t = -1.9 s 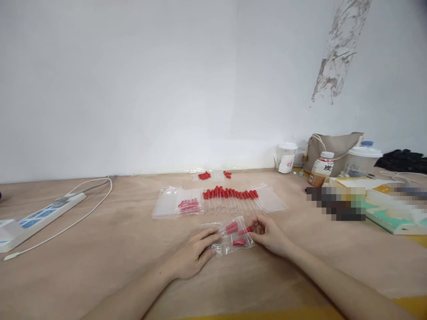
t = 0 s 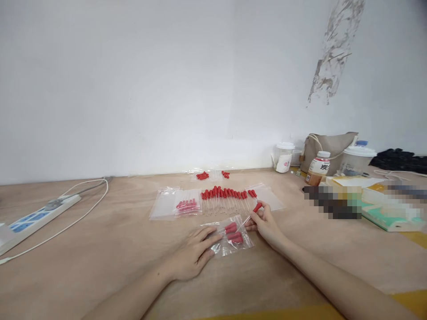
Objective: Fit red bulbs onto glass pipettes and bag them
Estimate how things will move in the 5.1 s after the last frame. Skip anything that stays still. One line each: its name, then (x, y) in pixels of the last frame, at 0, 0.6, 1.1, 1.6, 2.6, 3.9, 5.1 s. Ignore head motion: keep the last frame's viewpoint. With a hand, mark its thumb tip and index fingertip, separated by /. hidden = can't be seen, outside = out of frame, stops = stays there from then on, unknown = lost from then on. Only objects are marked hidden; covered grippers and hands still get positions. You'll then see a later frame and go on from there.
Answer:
clear zip bag: (228, 236) (228, 235) (230, 237) (228, 239) (178, 193) (185, 200) (185, 200)
clear zip bag: hidden hidden hidden hidden hidden (159, 188) (217, 241)
glass pipette with red bulb: (250, 217) (241, 224) (227, 234) hidden hidden hidden hidden
left hand: (214, 252)/(224, 236) (213, 252)/(224, 235) (213, 253)/(223, 236) (212, 241)/(219, 225) (172, 194)/(175, 190) (148, 192)/(149, 195) (209, 271)/(222, 254)
right hand: (249, 211)/(256, 204) (245, 224)/(246, 222) (243, 222)/(241, 219) (239, 231)/(243, 233) (247, 236)/(244, 231) (247, 237)/(241, 229) (251, 197)/(252, 194)

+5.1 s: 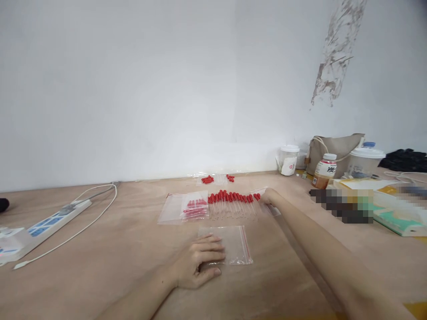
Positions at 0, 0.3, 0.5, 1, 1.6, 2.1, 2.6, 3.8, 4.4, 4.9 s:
glass pipette with red bulb: (262, 202) (261, 207) (260, 210) (259, 221) (239, 244) (235, 246) stops
glass pipette with red bulb: hidden hidden hidden (260, 203) (260, 203) (260, 203) (260, 198) (235, 243) (232, 238) (232, 238)
glass pipette with red bulb: hidden hidden hidden hidden hidden hidden hidden (254, 205) (252, 202) (260, 216)
left hand: (218, 275)/(231, 258) (223, 287)/(233, 255) (226, 288)/(236, 254) (219, 262)/(228, 242) (222, 261)/(230, 240) (219, 257)/(227, 244) (215, 256)/(226, 246) (215, 255)/(225, 238) (216, 256)/(227, 244) (216, 255)/(228, 242)

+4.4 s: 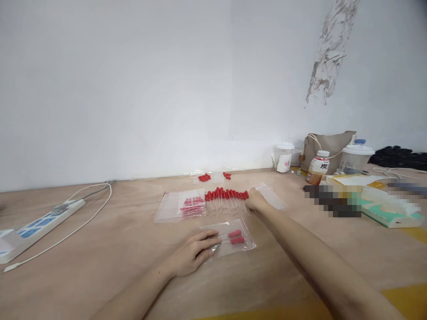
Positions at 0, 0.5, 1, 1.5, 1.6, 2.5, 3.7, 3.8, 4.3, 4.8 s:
glass pipette with red bulb: (248, 199) (255, 212) (251, 217) (241, 229) (234, 234) hidden hidden hidden hidden hidden
glass pipette with red bulb: hidden (246, 202) (246, 202) (246, 202) (246, 202) (250, 199) (241, 232) (230, 236) hidden hidden
glass pipette with red bulb: hidden hidden hidden hidden hidden hidden (243, 202) (243, 202) (243, 202) (256, 209)
right hand: (246, 200)/(249, 193) (253, 206)/(259, 196) (249, 212)/(258, 209) (244, 231)/(245, 229) (244, 230)/(239, 228) (246, 198)/(248, 188) (243, 231)/(241, 229) (242, 230)/(240, 227) (244, 201)/(245, 198) (254, 204)/(257, 193)

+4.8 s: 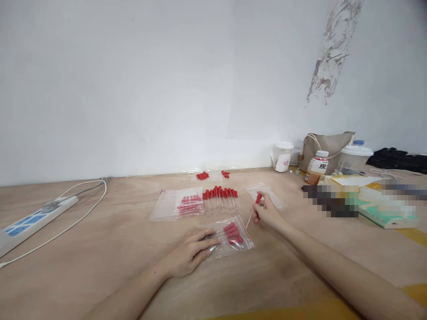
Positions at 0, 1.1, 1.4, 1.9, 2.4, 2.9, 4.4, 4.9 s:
clear zip bag: hidden (226, 235) (225, 236) (226, 235) (229, 239) (229, 238) (258, 197) (258, 197)
clear zip bag: hidden hidden hidden hidden hidden hidden (169, 189) (225, 250)
glass pipette with red bulb: (254, 209) (242, 235) (238, 238) (235, 239) hidden hidden hidden hidden
right hand: (252, 204)/(255, 192) (247, 231)/(251, 231) (243, 240)/(245, 236) (240, 235)/(240, 238) (236, 226)/(241, 230) (237, 228)/(235, 230) (241, 201)/(240, 202) (236, 201)/(237, 198)

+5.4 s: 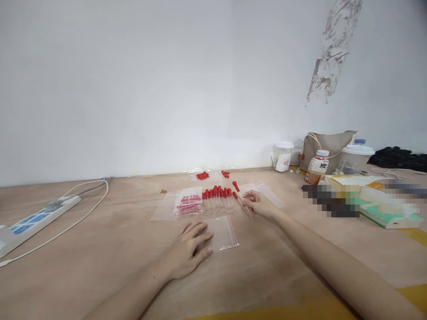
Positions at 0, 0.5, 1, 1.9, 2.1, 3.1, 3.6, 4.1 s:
glass pipette with red bulb: (240, 195) (246, 212) (246, 213) (228, 233) (223, 235) stops
glass pipette with red bulb: (239, 202) (239, 202) (239, 202) (239, 202) (239, 202) (239, 202) (236, 196) (254, 212)
left hand: (210, 250)/(215, 235) (213, 249)/(222, 235) (213, 249)/(222, 233) (214, 248)/(221, 229) (215, 248)/(222, 229) (208, 246)/(216, 232) stops
right hand: (242, 201)/(243, 200) (243, 210)/(254, 199) (245, 209)/(254, 204) (236, 233)/(235, 225) (233, 235)/(232, 227) (240, 220)/(241, 222) (237, 199)/(239, 194) (252, 206)/(262, 197)

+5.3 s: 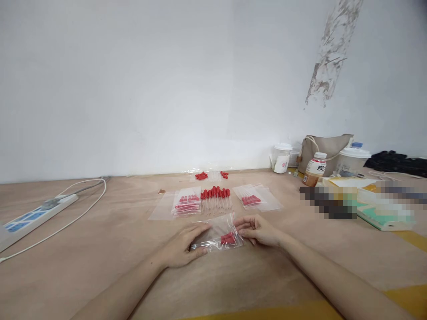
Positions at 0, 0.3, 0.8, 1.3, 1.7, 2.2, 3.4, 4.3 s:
glass pipette with red bulb: (230, 199) (230, 199) (230, 198) (248, 209) (242, 216) (224, 229) hidden hidden
glass pipette with red bulb: hidden hidden hidden (230, 199) (230, 199) (230, 199) (251, 211) (232, 225)
right hand: (238, 233)/(234, 227) (240, 213)/(241, 212) (230, 200)/(230, 197) (245, 204)/(252, 193) (244, 210)/(250, 208) (234, 229)/(230, 230) (249, 208)/(259, 192) (238, 224)/(238, 218)

